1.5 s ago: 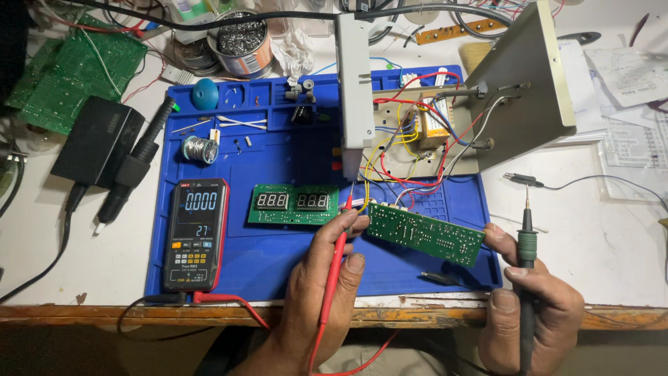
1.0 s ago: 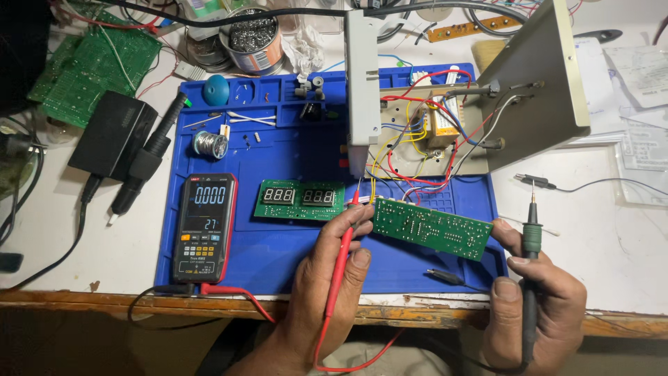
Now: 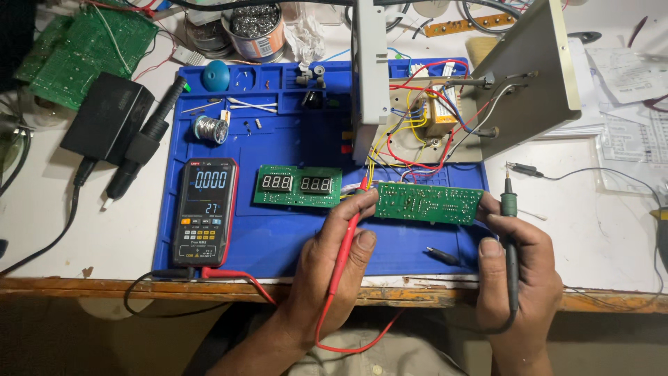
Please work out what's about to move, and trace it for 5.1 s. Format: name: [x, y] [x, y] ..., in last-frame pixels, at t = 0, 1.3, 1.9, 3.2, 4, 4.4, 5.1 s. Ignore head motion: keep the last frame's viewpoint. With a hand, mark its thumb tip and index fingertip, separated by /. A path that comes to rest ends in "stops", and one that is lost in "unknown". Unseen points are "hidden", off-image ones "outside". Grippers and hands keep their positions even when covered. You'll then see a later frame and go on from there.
red multimeter probe: [344, 249] [365, 255] [365, 253] [375, 246] stops
black multimeter probe: [510, 245] [465, 252] [464, 252] [472, 235] stops
left hand: [371, 242]/[373, 201] [392, 249]/[392, 217] [393, 247]/[393, 214] [403, 247]/[395, 210] stops
right hand: [492, 249]/[495, 225] [453, 257]/[459, 233] [454, 256]/[457, 232] [469, 243]/[470, 219] stops

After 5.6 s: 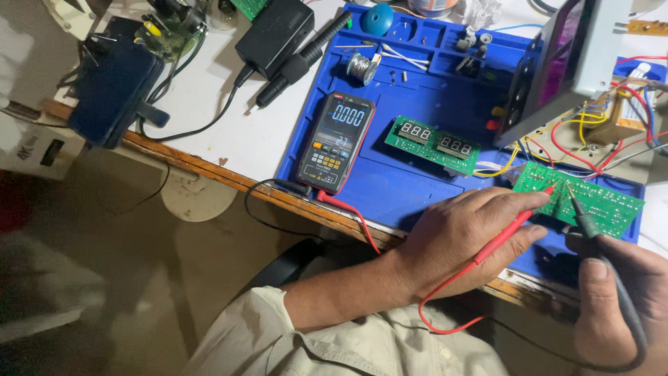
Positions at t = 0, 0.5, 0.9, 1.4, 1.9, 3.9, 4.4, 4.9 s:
red multimeter probe: [507, 232] [499, 234] [491, 236] [483, 237] [488, 239] hidden hidden hidden
black multimeter probe: [604, 260] [603, 275] [618, 284] [627, 286] [621, 290] [660, 284] stops
left hand: [543, 243]/[548, 203] [535, 241]/[545, 206] [526, 242]/[535, 208] [522, 241]/[534, 208] [524, 241]/[540, 211] unknown
right hand: [595, 270]/[607, 246] [588, 275]/[602, 253] [603, 283]/[619, 262] [616, 289]/[626, 262] [605, 282]/[616, 261] [651, 266]/outside stops

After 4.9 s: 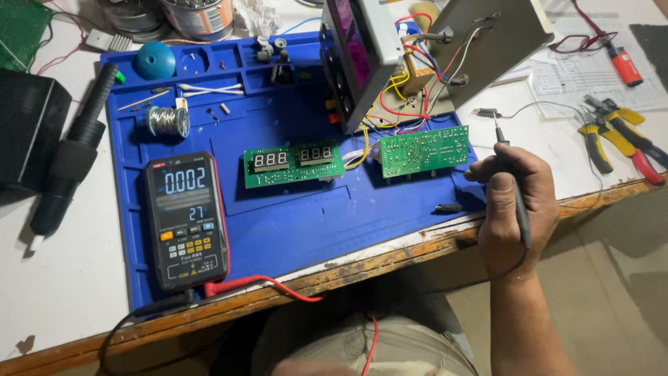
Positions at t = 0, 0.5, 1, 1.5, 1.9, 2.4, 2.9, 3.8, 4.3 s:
red multimeter probe: hidden [407, 289] [414, 284] [407, 276] [411, 279] [414, 279] [418, 279] [422, 282] [413, 291]
black multimeter probe: [516, 188] [521, 192] [527, 190] [526, 190] [513, 200] [516, 207] [507, 207] [502, 217] [503, 217]
left hand: outside/[444, 371] [444, 283]/[429, 255] [441, 264]/[431, 228] [421, 260]/[420, 217] [415, 248]/[422, 220] [413, 251]/[425, 228] [420, 254]/[423, 224] [434, 256]/[430, 231] [434, 265]/[431, 233]
right hand: [502, 181]/[500, 156] [515, 181]/[511, 152] [533, 185]/[515, 143] [524, 194]/[514, 156] [495, 186]/[501, 170] [501, 193]/[490, 179] [488, 200]/[485, 182] [480, 203]/[473, 189] [483, 206]/[491, 177]

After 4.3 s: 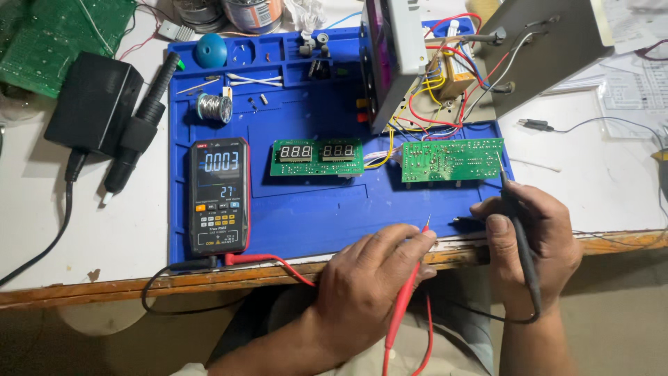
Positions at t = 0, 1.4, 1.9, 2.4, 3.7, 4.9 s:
red multimeter probe: [405, 292] [362, 239] [367, 241] [370, 239] [373, 235] [396, 220]
black multimeter probe: [519, 235] [470, 248] [470, 247] [469, 244] stops
left hand: [433, 272]/[431, 240] [398, 224]/[392, 197] [403, 224]/[399, 196] [404, 223]/[398, 194] [403, 221]/[401, 191] [429, 206]/[428, 173]
right hand: [498, 221]/[515, 192] [449, 237]/[464, 224] [447, 235]/[458, 221] [447, 229]/[457, 216] stops

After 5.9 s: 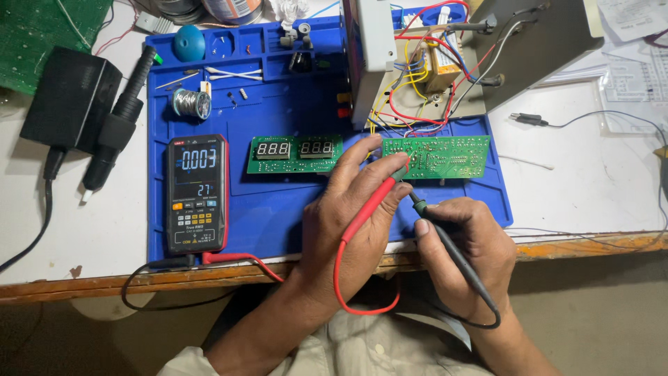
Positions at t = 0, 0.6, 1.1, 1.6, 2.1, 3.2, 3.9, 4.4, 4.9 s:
red multimeter probe: [371, 204] [387, 195] [397, 180] [376, 180] [369, 179] [348, 254] [372, 241] [395, 185] [396, 188]
black multimeter probe: [447, 242] [454, 236] [467, 225] [453, 237] [456, 242] [533, 190] [500, 176] stops
left hand: [407, 194]/[405, 167] [414, 194]/[409, 167] [422, 188]/[413, 162] [404, 183]/[406, 162] [404, 179]/[404, 159] [346, 240]/[361, 215] [364, 239]/[375, 234] [381, 188]/[378, 197] [391, 186]/[380, 198]
right hand: [425, 230]/[434, 216] [434, 223]/[443, 206] [447, 219]/[455, 206] [433, 225]/[443, 212] [434, 227]/[441, 215] [491, 190]/[514, 150] [474, 186]/[483, 131] [471, 191]/[483, 138] [472, 188]/[483, 139]

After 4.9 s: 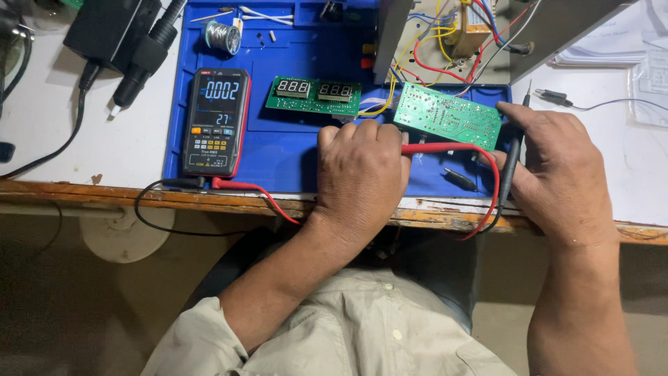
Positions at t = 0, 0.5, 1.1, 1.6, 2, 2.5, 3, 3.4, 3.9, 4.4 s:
red multimeter probe: [409, 149] [408, 146] [438, 155] [440, 154] [451, 167] [458, 171] [463, 173] [467, 175] [463, 170] [465, 159]
left hand: [405, 148]/[392, 158] [391, 148]/[388, 155] [415, 151]/[416, 161] [411, 149]/[417, 159] [454, 157]/[430, 168] [453, 165]/[436, 172] [454, 166]/[439, 167] [442, 164]/[440, 169] [455, 161]/[440, 171] [443, 165]/[441, 163]
right hand: [486, 162]/[505, 113] [485, 165]/[500, 111] [489, 164]/[505, 114] [492, 162]/[508, 114] [493, 170]/[506, 118] [489, 164]/[500, 116] [486, 166]/[498, 117] [490, 169]/[500, 119] [489, 162]/[500, 116] [476, 157]/[492, 119]

